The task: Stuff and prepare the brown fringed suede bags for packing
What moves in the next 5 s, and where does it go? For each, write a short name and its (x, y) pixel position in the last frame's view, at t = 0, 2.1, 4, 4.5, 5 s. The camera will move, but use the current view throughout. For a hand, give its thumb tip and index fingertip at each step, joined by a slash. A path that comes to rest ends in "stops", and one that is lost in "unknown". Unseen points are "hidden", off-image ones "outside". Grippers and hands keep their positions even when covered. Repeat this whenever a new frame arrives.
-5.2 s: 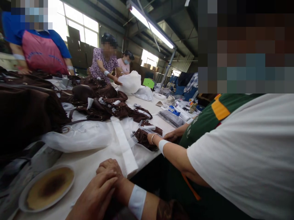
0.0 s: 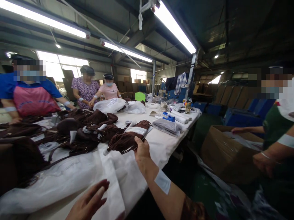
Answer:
brown fringed suede bag with white band: (130, 137) (116, 154) (115, 156) (114, 159) (123, 166)
right hand: (136, 137)/(138, 135) (139, 144)/(136, 147) (136, 146)/(137, 149) (137, 150)/(135, 151) (136, 162)/(138, 160)

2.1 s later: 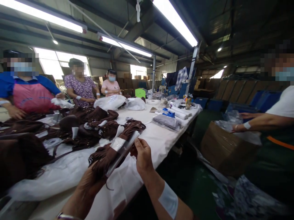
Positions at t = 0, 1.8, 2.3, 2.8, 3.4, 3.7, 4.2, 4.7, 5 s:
brown fringed suede bag with white band: (116, 149) (114, 150) (114, 153) (122, 159) (125, 162) (124, 158) (114, 156) (108, 159) (108, 159)
right hand: (137, 138)/(134, 141) (134, 140)/(135, 143) (135, 144)/(134, 145) (134, 155)/(136, 153) (137, 163)/(140, 156) (138, 162)/(141, 149) (132, 162)/(134, 148) (126, 164)/(130, 151) (123, 166)/(124, 157)

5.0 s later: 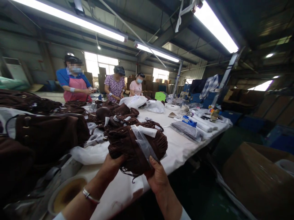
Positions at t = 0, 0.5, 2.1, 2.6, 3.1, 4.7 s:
brown fringed suede bag with white band: (138, 147) (136, 148) (121, 130) (122, 138) (122, 144) hidden
left hand: (128, 153)/(127, 146) (126, 153)/(125, 145) (108, 138)/(109, 132) (109, 143)/(108, 137) (109, 149)/(108, 140) unknown
right hand: (150, 156)/(149, 150) (148, 156)/(148, 149) (125, 198)/(124, 180) (129, 193)/(126, 182) (128, 187)/(131, 170) (126, 196)/(127, 179)

